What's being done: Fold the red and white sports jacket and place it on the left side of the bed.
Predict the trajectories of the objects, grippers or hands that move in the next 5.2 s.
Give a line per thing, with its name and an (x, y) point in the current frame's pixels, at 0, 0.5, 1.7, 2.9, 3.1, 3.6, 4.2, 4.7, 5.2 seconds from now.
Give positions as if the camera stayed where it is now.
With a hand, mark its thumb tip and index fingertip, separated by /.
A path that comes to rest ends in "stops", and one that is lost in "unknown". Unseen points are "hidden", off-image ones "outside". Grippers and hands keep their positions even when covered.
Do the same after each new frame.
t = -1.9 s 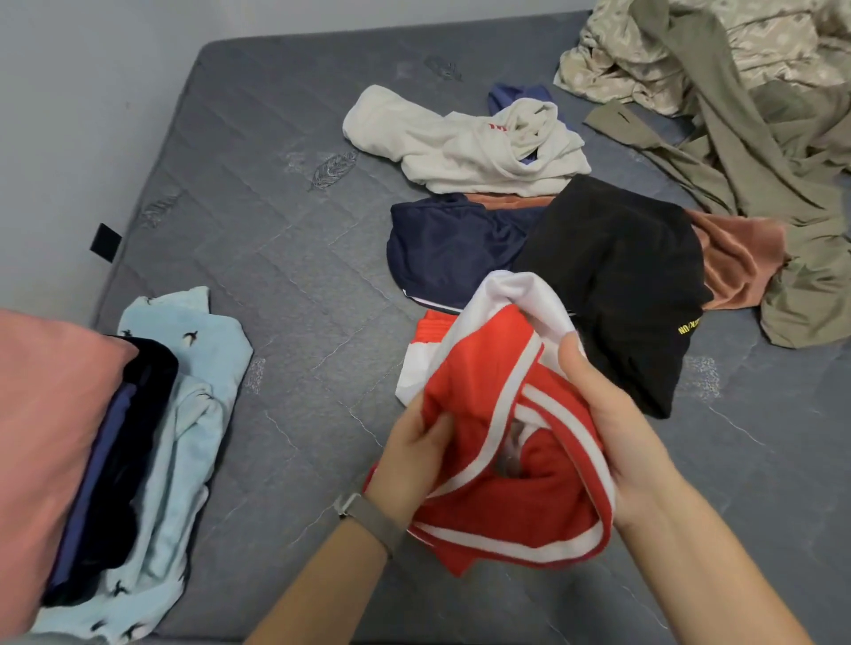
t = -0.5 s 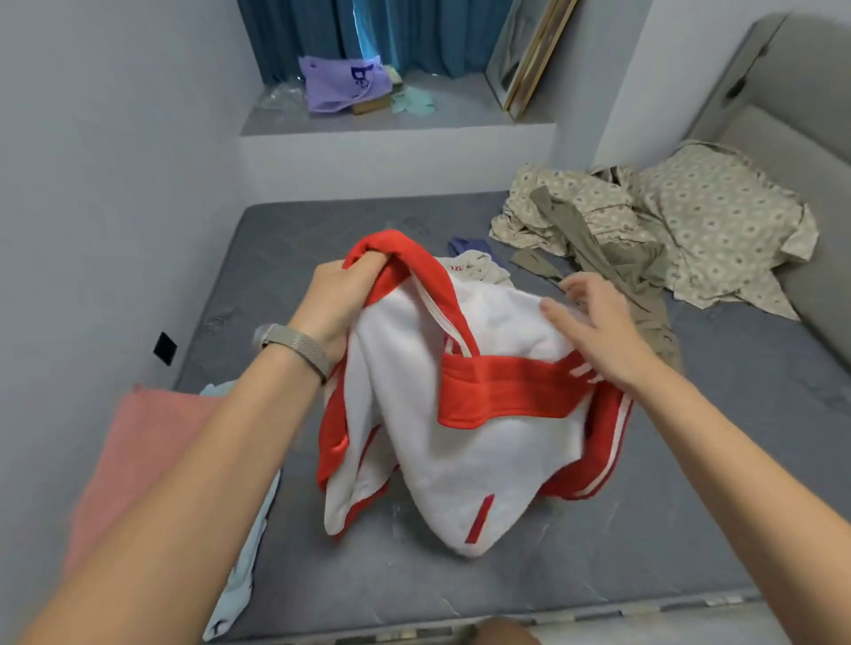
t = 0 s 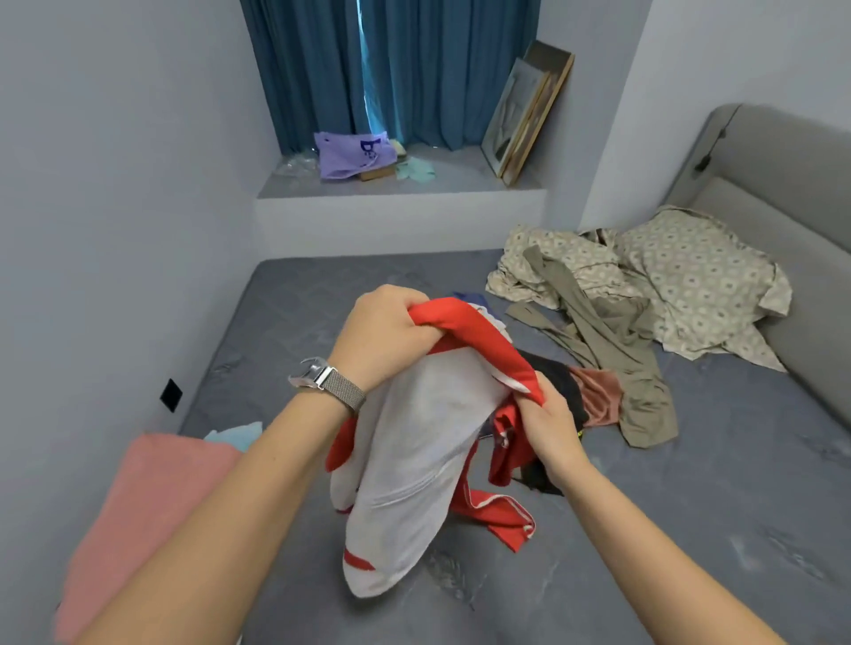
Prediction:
red and white sports jacket: (425, 432) (597, 432) (573, 422) (484, 478) (483, 485) (484, 479) (497, 460) (472, 477) (473, 469)
left hand: (436, 320)/(420, 337) (513, 349)/(549, 335) (480, 358)/(446, 374) (444, 430)/(410, 407) (467, 493)/(438, 453) (527, 509)/(509, 486) unknown
right hand: (515, 385)/(501, 372) (567, 334)/(552, 313) (626, 321)/(664, 343) (512, 407)/(517, 380) (512, 434)/(514, 405) (556, 453)/(572, 457) (547, 483)/(533, 455) (515, 399)/(537, 389) (502, 369)/(507, 359)

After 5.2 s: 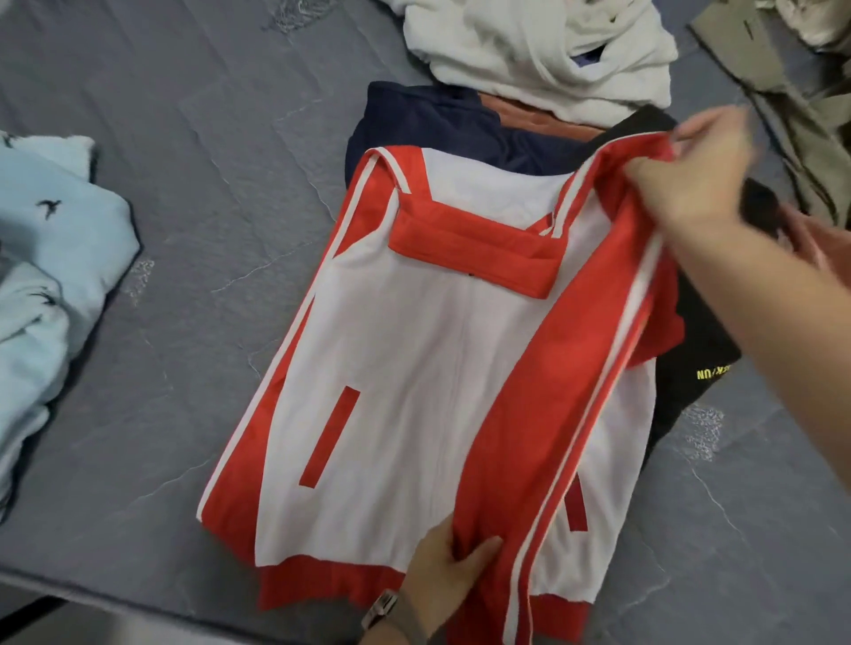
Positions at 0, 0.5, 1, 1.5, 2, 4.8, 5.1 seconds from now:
red and white sports jacket: (452, 386) (443, 393) (435, 388) (454, 393) (450, 387) (464, 386) (480, 378)
left hand: (495, 542)/(487, 518) (374, 497)/(367, 496) (517, 531)/(476, 480) (436, 473)/(451, 473) (541, 549)/(467, 509) unknown
right hand: (635, 165)/(672, 136) (530, 331)/(528, 274) (540, 394)/(543, 370) (600, 278)/(603, 270) (557, 363)/(565, 352) (288, 333)/(361, 283) (380, 358)/(404, 289)

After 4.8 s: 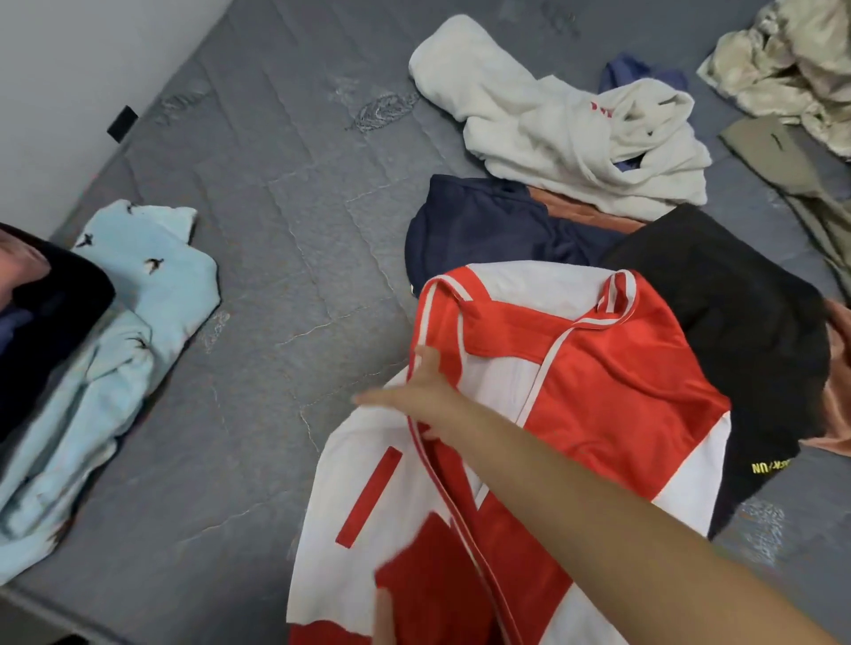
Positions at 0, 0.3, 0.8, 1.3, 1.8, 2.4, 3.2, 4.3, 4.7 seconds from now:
red and white sports jacket: (512, 459) (523, 451) (489, 451) (507, 469) (513, 467) (514, 466) (522, 474) (516, 478) (435, 495)
right hand: (351, 393)/(415, 349) (426, 421)/(453, 357) (465, 296)/(473, 265) (488, 396)/(508, 377) (445, 631)/(451, 608) (536, 592)/(526, 547) (612, 495)/(645, 484) (664, 360)/(684, 390) (490, 293)/(510, 295)

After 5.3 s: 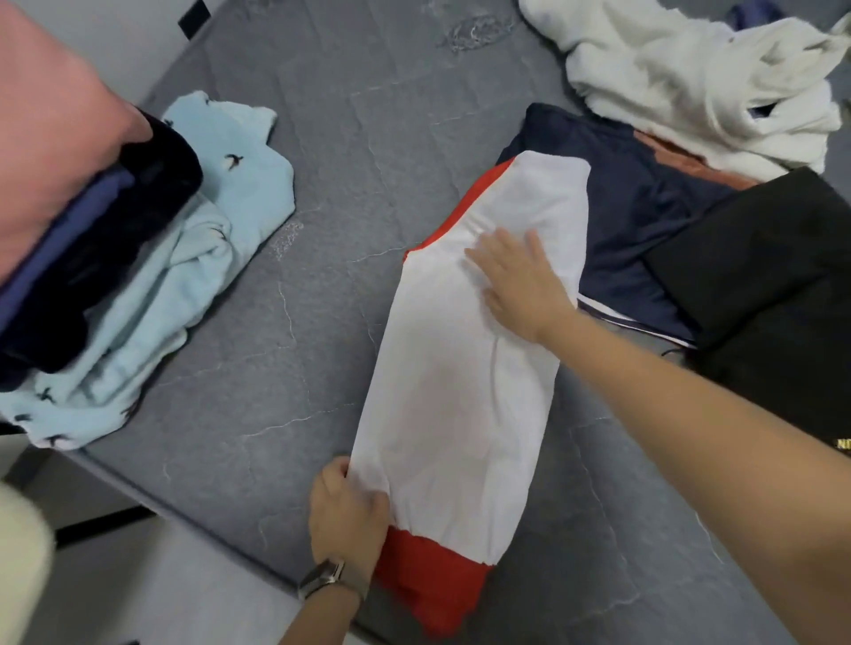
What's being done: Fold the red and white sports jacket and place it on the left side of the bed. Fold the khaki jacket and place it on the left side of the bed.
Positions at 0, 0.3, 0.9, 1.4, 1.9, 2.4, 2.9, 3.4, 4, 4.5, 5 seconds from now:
red and white sports jacket: (465, 386) (476, 376) (472, 371) (477, 428) (508, 494) (514, 360) (500, 373) (292, 373) (254, 385) hidden hidden
left hand: (377, 494)/(353, 469) (407, 470)/(361, 450) (400, 462)/(383, 465) (403, 560)/(399, 545) (410, 567)/(422, 553) (473, 334)/(422, 310) (455, 360)/(443, 356) (226, 340)/(228, 323) (262, 408)/(242, 353) (337, 409)/(335, 373) (640, 516)/(639, 507)
right hand: (489, 289)/(473, 250) (524, 302)/(536, 236) (476, 481)/(497, 477) (509, 567)/(520, 548) (603, 570)/(568, 544) (560, 339)/(610, 315) (536, 389)/(565, 373) (318, 393)/(333, 369) (281, 388)/(292, 413) (509, 412)/(501, 405) (820, 495)/(822, 486)

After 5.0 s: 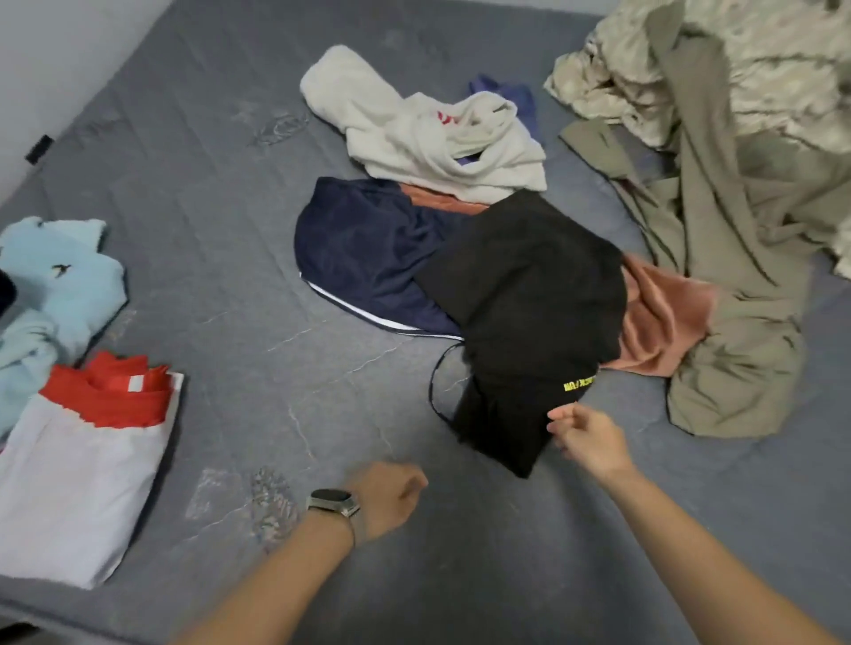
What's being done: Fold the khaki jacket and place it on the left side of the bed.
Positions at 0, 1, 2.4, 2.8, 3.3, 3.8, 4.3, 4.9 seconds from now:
khaki jacket: (731, 226) (821, 260) hidden hidden hidden hidden hidden hidden
left hand: (416, 483)/(428, 477) (596, 448)/(605, 434) unknown
right hand: (556, 430)/(548, 423) (778, 378)/(767, 381) unknown

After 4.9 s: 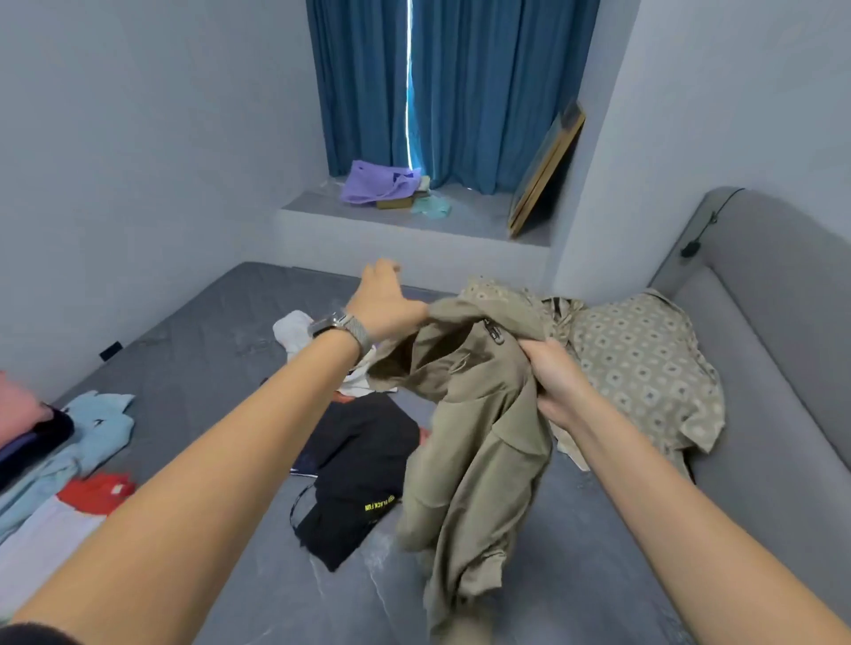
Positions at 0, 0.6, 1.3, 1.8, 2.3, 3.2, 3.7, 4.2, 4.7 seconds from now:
khaki jacket: (476, 439) (490, 427) (442, 462) (415, 596) (441, 558) (439, 556) (442, 569) (441, 567) (421, 571)
left hand: (416, 308)/(408, 290) (381, 348)/(397, 335) (374, 371)/(370, 366) (202, 583)/(241, 552) (372, 408)/(361, 399) (412, 551)/(419, 492) (461, 641)/(462, 620) outside outside
right hand: (502, 337)/(486, 329) (600, 314)/(584, 319) (568, 397)/(593, 400) (579, 605)/(524, 483) (548, 438)/(523, 383) (484, 557)/(505, 522) (527, 639)/(574, 635) (514, 618)/(516, 604) (504, 605)/(534, 602)

